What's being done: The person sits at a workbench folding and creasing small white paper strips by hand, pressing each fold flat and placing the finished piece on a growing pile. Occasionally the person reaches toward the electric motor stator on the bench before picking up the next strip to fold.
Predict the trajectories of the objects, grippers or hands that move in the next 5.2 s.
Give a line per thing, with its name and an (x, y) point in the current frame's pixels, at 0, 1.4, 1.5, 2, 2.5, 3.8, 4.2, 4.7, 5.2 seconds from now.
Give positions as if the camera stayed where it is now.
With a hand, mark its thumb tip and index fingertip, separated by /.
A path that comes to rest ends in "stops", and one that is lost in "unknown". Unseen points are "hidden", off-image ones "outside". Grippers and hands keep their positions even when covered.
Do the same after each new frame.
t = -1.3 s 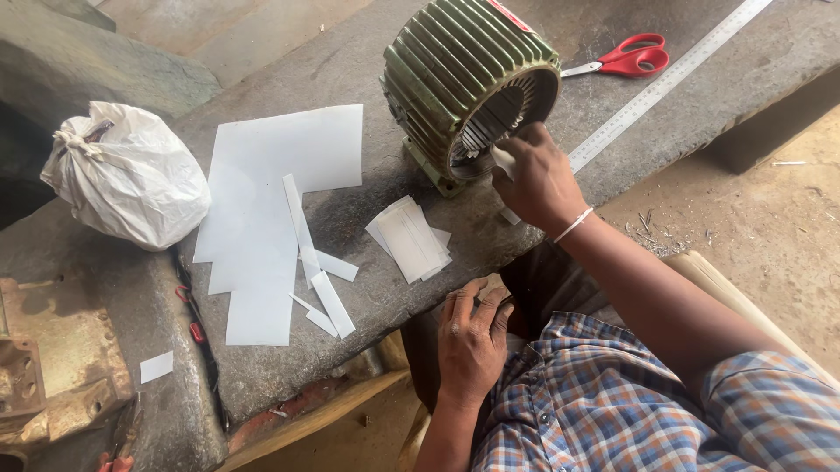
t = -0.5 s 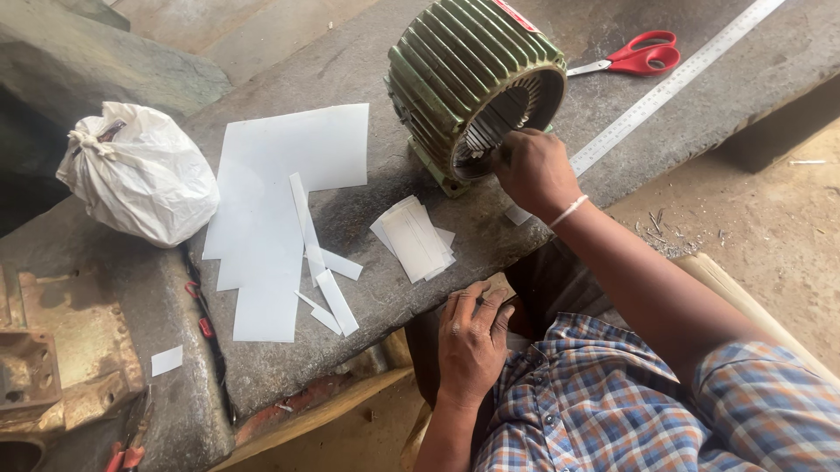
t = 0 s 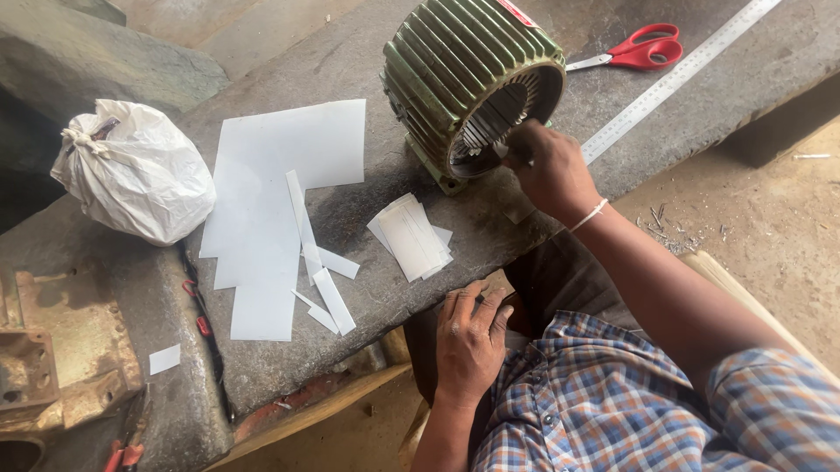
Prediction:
small white paper strip: hidden (376, 286) (460, 313) (577, 289) (567, 296) (543, 303) (535, 301) (534, 305) (543, 289)
left hand: (509, 308)/(498, 290) (393, 302)/(392, 284) (439, 309)/(434, 292) (557, 267)/(546, 254) (550, 276)/(542, 267) (528, 287)/(530, 287) (524, 282)/(528, 282) (526, 283)/(527, 285) (538, 275)/(538, 277)
right hand: (505, 156)/(517, 148) (498, 137)/(509, 116) (508, 220)/(489, 188) (572, 266)/(565, 258) (559, 273)/(546, 265) (546, 273)/(538, 285) (541, 273)/(531, 284) (539, 280)/(530, 286) (549, 267)/(538, 272)

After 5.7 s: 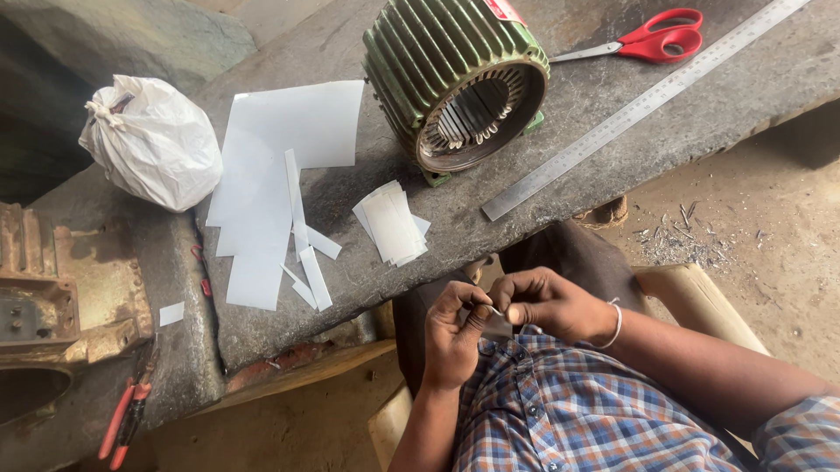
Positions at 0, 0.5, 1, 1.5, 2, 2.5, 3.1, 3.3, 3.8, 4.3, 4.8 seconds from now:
small white paper strip: (496, 324) (506, 316) (511, 263) (526, 326) (531, 326) (528, 326) (523, 317) (518, 318) stops
left hand: (489, 303)/(489, 306) (498, 313)/(499, 315) (479, 296)/(478, 295) (508, 299)/(503, 288) (510, 299)/(504, 289) (511, 298)/(504, 292) (508, 299)/(503, 293) (504, 302)/(502, 297) (498, 305)/(503, 300) (504, 302)/(509, 302) (504, 300)/(510, 300)
right hand: (512, 314)/(507, 318) (514, 302)/(506, 303) (529, 258)/(526, 233) (521, 301)/(523, 294) (522, 300)/(520, 293) (522, 294)/(515, 288) (519, 294)/(519, 290) (518, 297)/(514, 293) (520, 296)/(511, 305) stops

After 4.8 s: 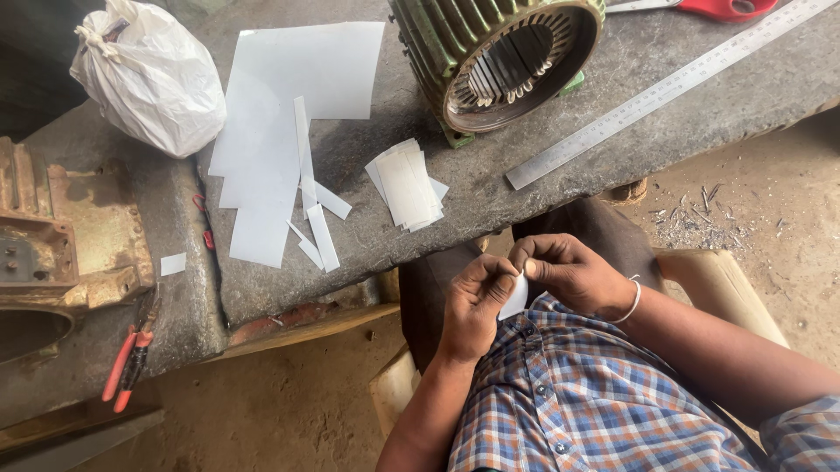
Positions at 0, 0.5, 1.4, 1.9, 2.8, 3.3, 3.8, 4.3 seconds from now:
steel ruler: (669, 87) (669, 87) (722, 54) (689, 58) (707, 65) (724, 81) (716, 80) (705, 77)
small white paper strip: (513, 296) (520, 293) (487, 202) (497, 167) (501, 171) (529, 177) (500, 180) (498, 166)
left hand: (507, 275)/(512, 276) (514, 282)/(516, 284) (544, 232)/(526, 201) (532, 199)/(540, 161) (532, 198)/(519, 165) (555, 214)/(554, 196) (557, 216)/(536, 187) (530, 201)/(539, 163)
right hand: (528, 269)/(516, 278) (534, 275)/(525, 275) (568, 148)/(562, 138) (545, 156)/(529, 141) (549, 159)/(530, 143) (570, 164)/(553, 145) (572, 157)/(552, 142) (545, 159)/(527, 140)

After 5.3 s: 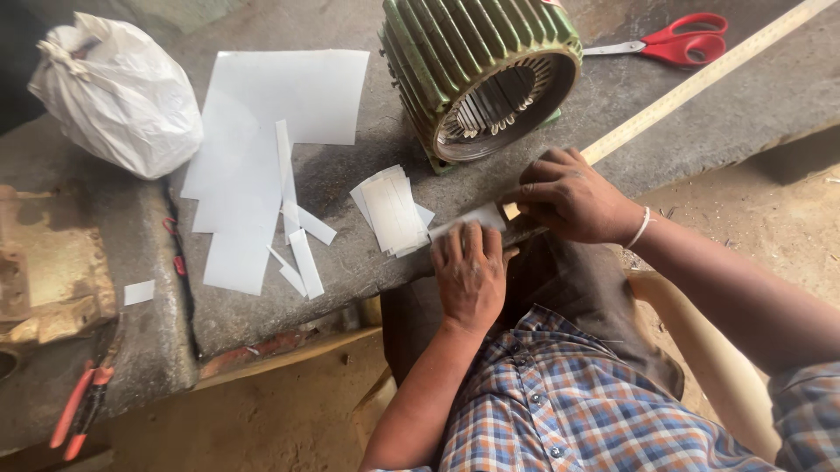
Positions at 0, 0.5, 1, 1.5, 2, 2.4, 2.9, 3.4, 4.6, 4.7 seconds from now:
steel ruler: (663, 108) (653, 137) stops
small white paper strip: (467, 223) (504, 331) (478, 313) (506, 182) (482, 169) (480, 167) (475, 167) (479, 163) hidden hidden
left hand: (502, 248)/(488, 234) (496, 328)/(491, 326) (457, 323)/(453, 293) (455, 318)/(446, 292) (447, 323)/(443, 300) (455, 324)/(454, 308) (465, 324)/(464, 308) (470, 319)/(467, 306) (485, 307)/(483, 295) (490, 309)/(487, 297)
right hand: (523, 221)/(502, 202) (505, 318)/(501, 320) (466, 336)/(458, 294) (487, 176)/(505, 167) (475, 162)/(487, 162) (470, 166)/(486, 161) (478, 173)/(492, 171) (482, 172)/(499, 181) (508, 163)/(522, 154) (511, 165)/(524, 156)

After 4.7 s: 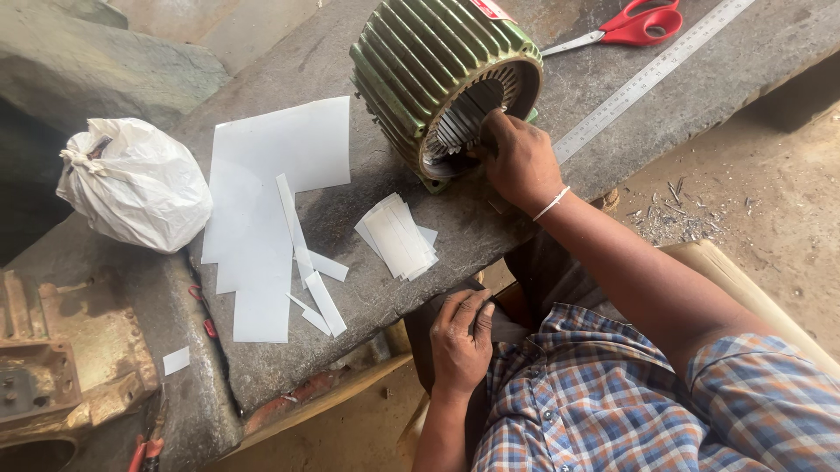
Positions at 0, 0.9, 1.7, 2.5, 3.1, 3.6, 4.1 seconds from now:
small white paper strip: hidden (397, 269) (573, 327) (572, 321) (565, 311) (564, 306) (555, 320)
left hand: (492, 304)/(487, 292) (425, 303)/(398, 297) (547, 303)/(536, 291) (548, 302)/(541, 292) (549, 299)/(535, 292) (545, 302)/(541, 295) (538, 305)/(539, 303)
right hand: (481, 148)/(491, 134) (481, 126)/(487, 103) (560, 304)/(554, 295) (557, 295)/(548, 288) (555, 289)/(549, 285) (556, 291)/(554, 284) (554, 291)/(545, 297)

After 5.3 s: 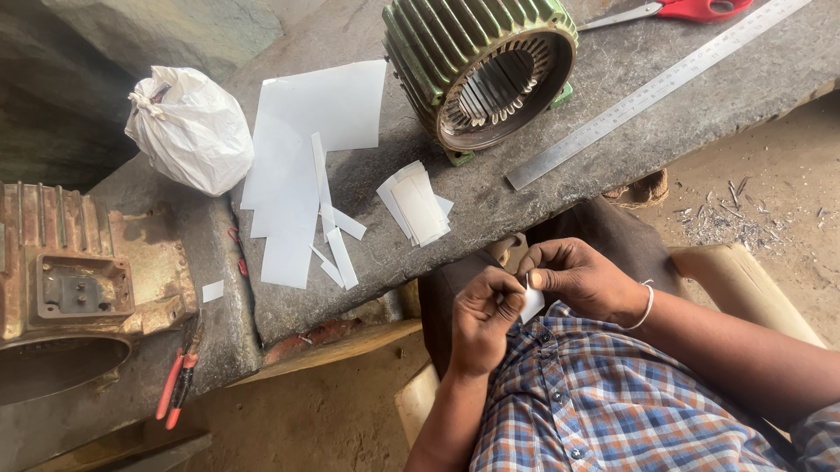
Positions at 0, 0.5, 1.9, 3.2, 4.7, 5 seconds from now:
steel ruler: (656, 88) (656, 88) (656, 88) (656, 88) (656, 88) (726, 36)
small white paper strip: (530, 302) (525, 294) (540, 313) (525, 302) (518, 301) (471, 223)
left hand: (518, 293)/(519, 296) (511, 287)/(512, 289) (512, 286)/(510, 274) (513, 289)/(512, 284) (512, 276)/(507, 278) (494, 238)/(495, 230)
right hand: (531, 275)/(523, 278) (530, 279)/(525, 282) (531, 285)/(520, 277) (526, 280)/(522, 285) (517, 287)/(518, 293) (523, 192)/(502, 140)

